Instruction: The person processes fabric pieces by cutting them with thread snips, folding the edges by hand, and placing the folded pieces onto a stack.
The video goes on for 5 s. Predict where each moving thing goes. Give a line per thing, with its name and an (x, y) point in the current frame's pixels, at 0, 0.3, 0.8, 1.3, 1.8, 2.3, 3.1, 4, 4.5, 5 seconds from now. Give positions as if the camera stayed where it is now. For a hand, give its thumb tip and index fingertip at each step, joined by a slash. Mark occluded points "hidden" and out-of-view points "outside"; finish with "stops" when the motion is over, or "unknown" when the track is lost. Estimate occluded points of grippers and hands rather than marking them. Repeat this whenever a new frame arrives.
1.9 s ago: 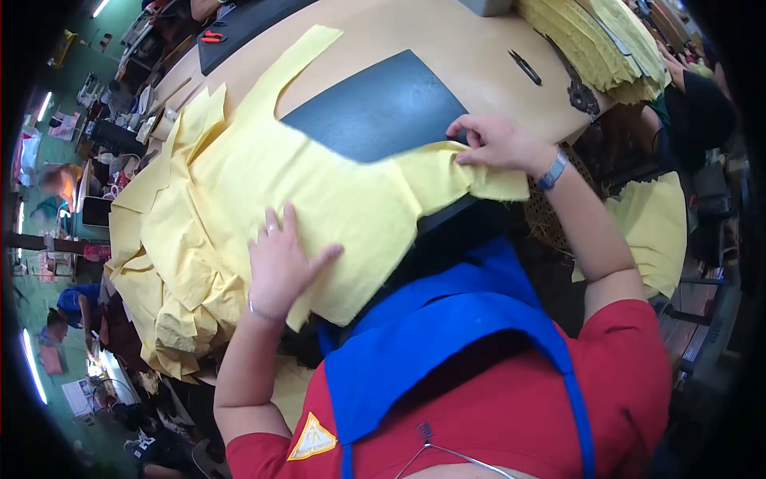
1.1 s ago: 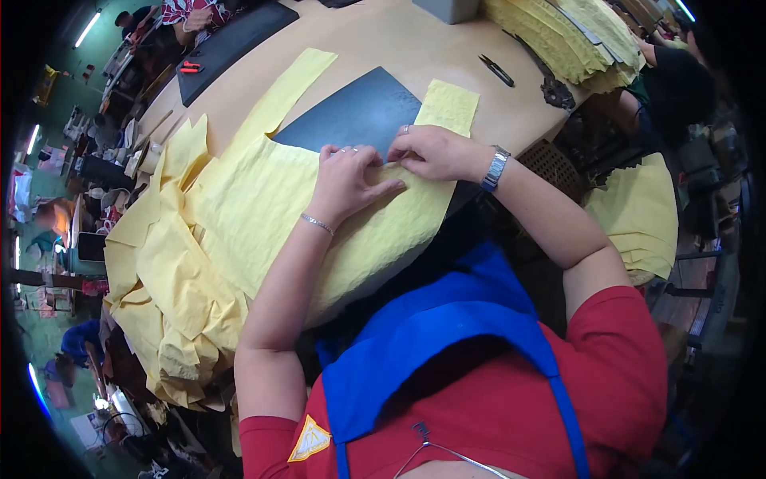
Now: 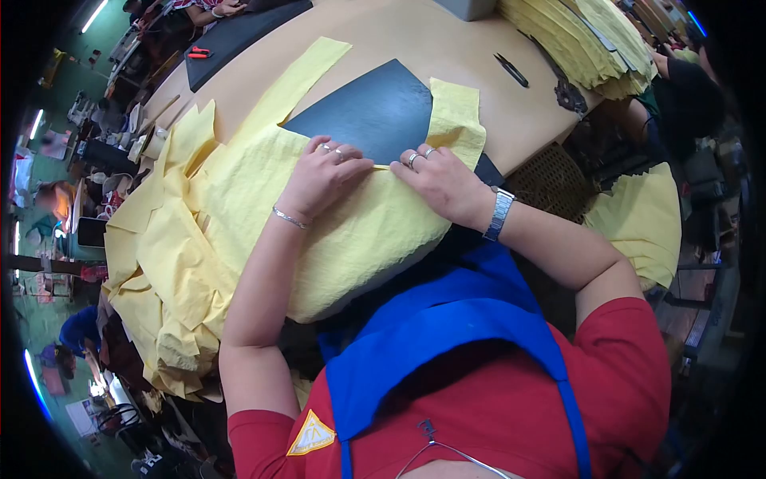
yellow fabric piece with two straps: (349, 228) (345, 226) (341, 224) (339, 224) (385, 203) (385, 209) (381, 223) (373, 228) (374, 228) (392, 208)
left hand: (360, 171)/(369, 165) (336, 163)/(344, 157) (338, 159)/(345, 154) (312, 199)/(285, 169) (393, 256)/(356, 197) (344, 183)/(334, 161) (336, 192)/(335, 182) (315, 235)/(315, 228) (299, 246)/(299, 243) (295, 244)/(294, 245)
right hand: (414, 179)/(399, 167) (408, 179)/(390, 165) (399, 172)/(374, 161) (421, 179)/(420, 144) (403, 142)/(396, 114) (375, 157)/(357, 136) (358, 212)/(343, 171) (344, 247)/(328, 204) (342, 263)/(319, 226) (362, 159)/(359, 130)

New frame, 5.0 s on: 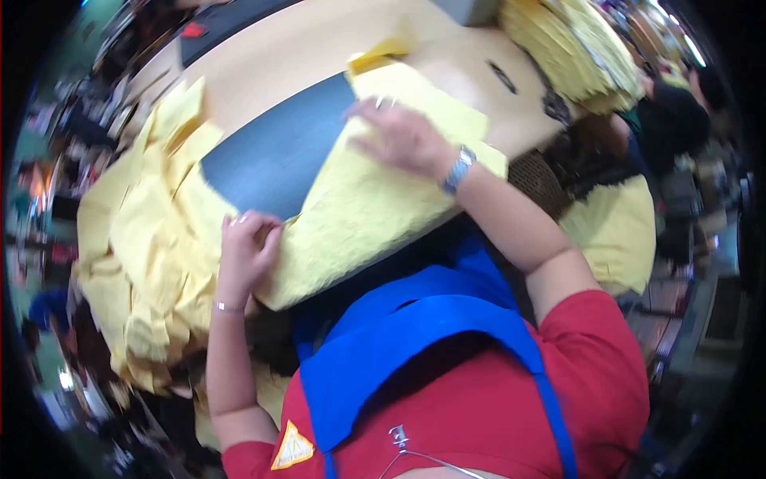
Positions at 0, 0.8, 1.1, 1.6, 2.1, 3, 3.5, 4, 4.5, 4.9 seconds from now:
yellow fabric piece with two straps: (377, 198) (357, 223) (350, 226) (347, 228) (349, 225) (355, 221) (354, 219) (353, 217) (350, 214) (332, 226)
black thread snips: (503, 77) (315, 182) (292, 209) (299, 194) (307, 180) (498, 97) stops
left hand: (275, 229)/(275, 230) (281, 231)/(277, 232) (281, 231)/(278, 232) (282, 232)/(278, 231) (281, 232)/(278, 232) (275, 237)/(279, 233) (268, 244)/(271, 239) (258, 243)/(263, 240) (275, 279)/(231, 262) (248, 288)/(246, 291)
right hand: (353, 145)/(352, 117) (317, 193)/(323, 169) (302, 213)/(307, 192) (298, 217)/(300, 199) (310, 186)/(316, 171) (309, 224)/(299, 214) (320, 229)/(298, 222) (310, 236)/(276, 228) (322, 229)/(294, 215) (306, 220)/(290, 204)

